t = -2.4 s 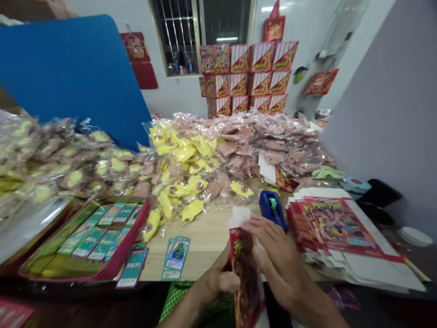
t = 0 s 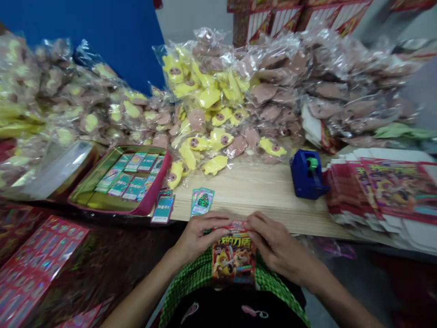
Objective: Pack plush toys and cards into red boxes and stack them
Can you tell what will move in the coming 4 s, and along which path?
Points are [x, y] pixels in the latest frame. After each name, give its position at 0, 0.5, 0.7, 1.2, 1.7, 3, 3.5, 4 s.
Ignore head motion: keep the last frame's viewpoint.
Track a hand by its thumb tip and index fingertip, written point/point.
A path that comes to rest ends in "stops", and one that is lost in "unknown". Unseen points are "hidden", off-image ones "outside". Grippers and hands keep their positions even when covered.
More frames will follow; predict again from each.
red printed toy box: [234, 255] [243, 188] [247, 188] [244, 190] [246, 190] [244, 189] [250, 184] [253, 185]
left hand: [228, 233]/[232, 226] [232, 185]/[242, 177] [240, 187]/[251, 181] [238, 189]/[244, 185] [240, 192]/[244, 190] [231, 177]/[236, 169] [241, 202]/[247, 187] [249, 201]/[251, 182]
right hand: [249, 232]/[247, 241] [313, 186]/[311, 183] [309, 182]/[308, 183] [313, 187]/[321, 194] [309, 205]/[313, 216] [261, 181]/[275, 158] [297, 124]/[301, 124] unknown

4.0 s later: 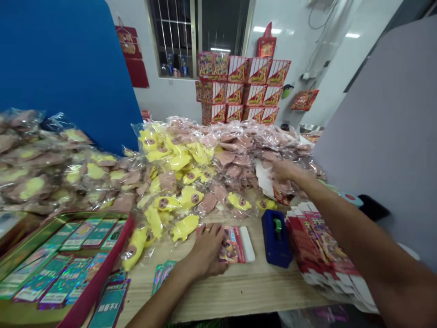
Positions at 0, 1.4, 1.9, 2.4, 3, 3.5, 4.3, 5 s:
red printed toy box: [229, 244] [234, 241] [241, 238] [233, 262] [230, 265] [230, 265] [231, 269] [202, 256]
green picture trading card: [166, 274] [166, 274] [166, 274] [166, 274] [167, 274] [198, 250] [242, 216] hidden
teal trading card: [109, 304] [109, 304] [109, 304] [109, 304] [120, 289] [92, 308] [242, 219] hidden
left hand: [226, 270]/[226, 243] [229, 275]/[228, 224] [248, 277]/[227, 222] [232, 275]/[212, 248] [111, 321]/[133, 299] [90, 313]/[100, 301] [238, 249]/[228, 234] [199, 271]/[200, 273]

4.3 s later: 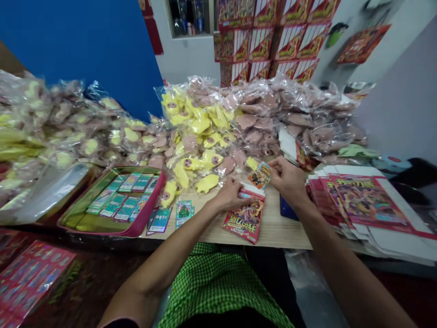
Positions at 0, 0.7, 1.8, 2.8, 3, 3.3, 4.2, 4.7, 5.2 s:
red printed toy box: [246, 215] [223, 193] [221, 201] [227, 204] [223, 204] [227, 206] [236, 199] [242, 199] [242, 200]
left hand: [253, 202]/[245, 191] [220, 205]/[221, 207] [205, 193]/[207, 190] [214, 201]/[223, 197] [219, 211]/[224, 201] [223, 206]/[229, 203] [230, 203]/[237, 197] [235, 201]/[242, 194] [236, 203]/[239, 201]
right hand: [271, 170]/[268, 169] [237, 202]/[227, 202] [241, 191]/[234, 177] [244, 205]/[238, 210] [241, 211]/[238, 216] [242, 205]/[237, 213] [285, 207]/[278, 195] [289, 199]/[289, 198] [291, 205]/[296, 215]

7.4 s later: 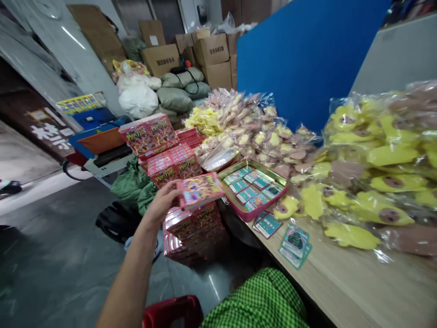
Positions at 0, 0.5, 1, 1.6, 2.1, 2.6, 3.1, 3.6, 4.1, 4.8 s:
red printed toy box: [201, 190] hidden hidden [203, 200] stops
left hand: [189, 189]/[186, 182] outside/[406, 294] outside outside [406, 327]/outside outside/[376, 327] outside outside [420, 285]/outside [415, 299]/outside

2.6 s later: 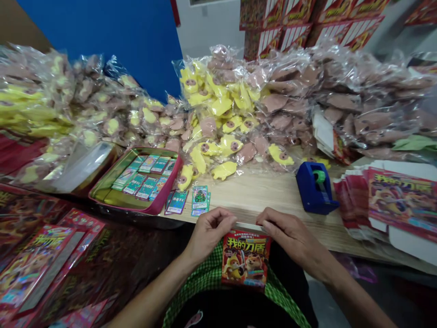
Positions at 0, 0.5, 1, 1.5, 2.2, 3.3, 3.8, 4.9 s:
red printed toy box: [244, 259] [239, 257] [241, 257] [252, 188] [248, 193] [254, 188] [262, 219] [262, 196]
bagged pink plush toy: [246, 153] [246, 153] [246, 153] [246, 153] [246, 153] [246, 153] [244, 155] [286, 169]
left hand: [237, 218]/[236, 220] [234, 231]/[239, 224] [233, 240]/[239, 231] [237, 184]/[249, 178] [237, 193]/[245, 189] [253, 190]/[247, 196] [239, 195]/[240, 194] [269, 213]/[253, 171]
right hand: [260, 221]/[260, 232] [254, 233]/[251, 236] [270, 234]/[263, 226] [319, 199]/[321, 194] [326, 214]/[329, 225] [246, 195]/[266, 172] [255, 166]/[245, 155] [298, 177]/[293, 181]

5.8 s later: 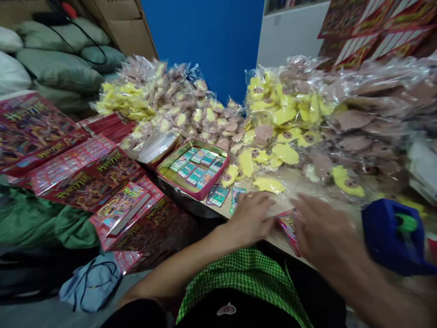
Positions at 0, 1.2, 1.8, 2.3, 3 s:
red printed toy box: [290, 228] [306, 227] [315, 230] [308, 200] [309, 200]
green picture trading card: [238, 198] [299, 206] [364, 199] hidden hidden
teal trading card: [218, 195] [294, 202] [375, 199] hidden hidden
left hand: [275, 218]/[277, 205] [289, 195]/[284, 194] [333, 210]/[326, 210] [304, 196]/[298, 198] [298, 185]/[300, 187]
right hand: [295, 214]/[290, 200] [310, 202]/[300, 203] [416, 209]/[391, 201] [344, 216]/[323, 194] [336, 210]/[325, 194]

